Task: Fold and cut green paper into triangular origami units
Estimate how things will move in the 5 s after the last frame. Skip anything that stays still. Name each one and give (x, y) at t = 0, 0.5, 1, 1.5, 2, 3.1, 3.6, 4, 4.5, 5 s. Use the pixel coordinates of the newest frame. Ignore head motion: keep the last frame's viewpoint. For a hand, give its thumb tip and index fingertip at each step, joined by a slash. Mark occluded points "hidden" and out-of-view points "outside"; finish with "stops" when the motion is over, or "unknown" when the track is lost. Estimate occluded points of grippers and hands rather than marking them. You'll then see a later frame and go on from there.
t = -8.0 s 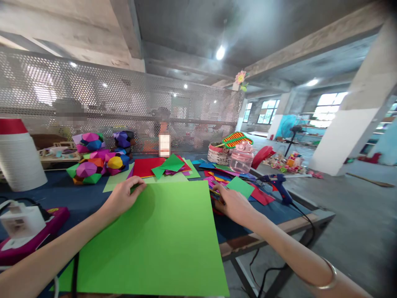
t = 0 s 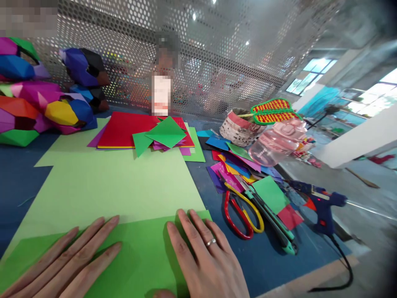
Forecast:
large bright green paper sheet: (140, 261) (146, 264) (142, 264) (139, 269) (140, 274) (119, 274) (121, 271) (123, 273) (125, 292) (136, 248)
right hand: (161, 289)/(170, 224) (173, 281)/(177, 221) (172, 281)/(176, 221) (175, 243)/(187, 210) (187, 233)/(191, 223) (212, 238)/(181, 221) (204, 234)/(184, 214) (204, 231)/(187, 216) (210, 239)/(207, 245) (184, 206)/(185, 209)

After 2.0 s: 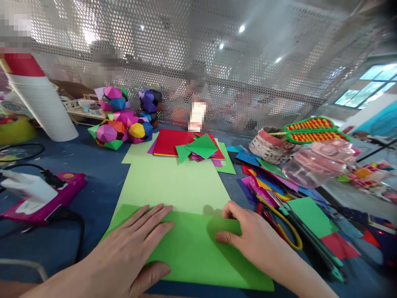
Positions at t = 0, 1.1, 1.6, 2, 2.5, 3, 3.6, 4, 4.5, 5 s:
large bright green paper sheet: (189, 248) (192, 228) (193, 227) (195, 227) (198, 237) (186, 229) (187, 226) (188, 226) (190, 226) (191, 228)
left hand: (162, 263)/(174, 225) (154, 209)/(158, 215) (158, 210)/(165, 208) (157, 208)/(162, 211) (155, 215)/(160, 217) (164, 201)/(164, 205) (163, 200)/(165, 199) (163, 203)/(173, 215) (176, 251)/(190, 224) (177, 265)/(191, 226)
right hand: (222, 232)/(227, 222) (250, 228)/(228, 207) (243, 225)/(228, 205) (244, 219)/(230, 206) (250, 223)/(247, 228) (221, 206)/(221, 209) stops

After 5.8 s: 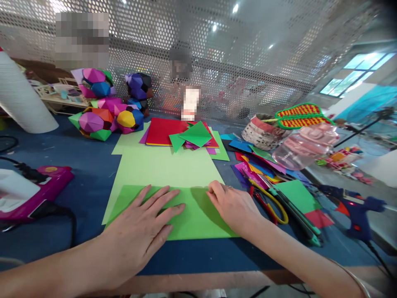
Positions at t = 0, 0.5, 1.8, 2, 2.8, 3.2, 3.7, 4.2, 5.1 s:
large bright green paper sheet: (186, 214) (176, 216) (185, 215) (182, 214) (174, 206) (192, 213) (178, 214) (173, 214) (180, 211)
left hand: (171, 228)/(186, 211) (170, 227)/(179, 207) (169, 228)/(185, 201) (168, 226)/(184, 199) (211, 220)/(210, 196) (188, 228)/(194, 199) (141, 232)/(156, 199) (113, 237)/(135, 203) outside/(179, 231)
right hand: (211, 193)/(213, 195) (181, 206)/(175, 199) (219, 203)/(208, 198) (198, 205)/(191, 196) (211, 206)/(199, 184) (214, 203)/(199, 184) (214, 201)/(197, 184) stops

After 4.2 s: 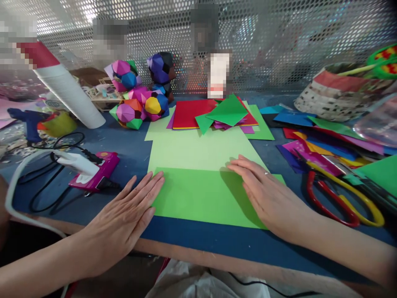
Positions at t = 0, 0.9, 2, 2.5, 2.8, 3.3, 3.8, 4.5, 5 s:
large bright green paper sheet: (203, 197) (210, 195) (212, 197) (235, 188) (211, 202) (218, 199) (220, 199) (221, 198) (217, 196)
left hand: (151, 210)/(166, 183) outside/(211, 214) (194, 214)/(207, 188) (198, 219)/(208, 187) (195, 217)/(213, 190) (196, 215)/(210, 186) (196, 215)/(212, 183) (200, 209)/(210, 159) (190, 205)/(197, 157)
right hand: (250, 187)/(229, 168) (249, 186)/(228, 169) (247, 185)/(230, 169) (192, 187)/(176, 164) (225, 189)/(205, 164) (288, 194)/(262, 165) (273, 192)/(257, 176) (257, 209)/(254, 173) (258, 222)/(252, 177)

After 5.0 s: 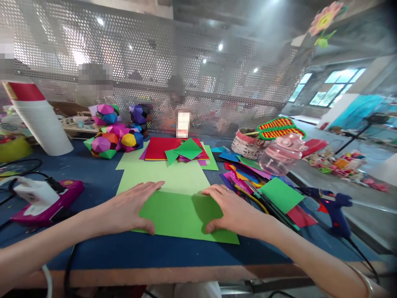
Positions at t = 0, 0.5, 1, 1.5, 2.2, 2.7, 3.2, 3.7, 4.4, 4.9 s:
large bright green paper sheet: (177, 215) (175, 202) (176, 175) (177, 167) (175, 163) (171, 160) (176, 157) (179, 164) (178, 174) (175, 184)
left hand: (153, 227)/(163, 183) (158, 204)/(164, 173) (156, 179)/(158, 181) (160, 186)/(157, 172) (148, 166)/(150, 166) unknown
right hand: (205, 233)/(202, 197) (208, 190)/(208, 186) (207, 179)/(203, 182) (223, 181)/(205, 168) (226, 178)/(219, 183) (224, 183)/(212, 186) (222, 168)/(239, 153) (223, 163)/(229, 158) (223, 164)/(221, 163) (220, 167)/(220, 167)

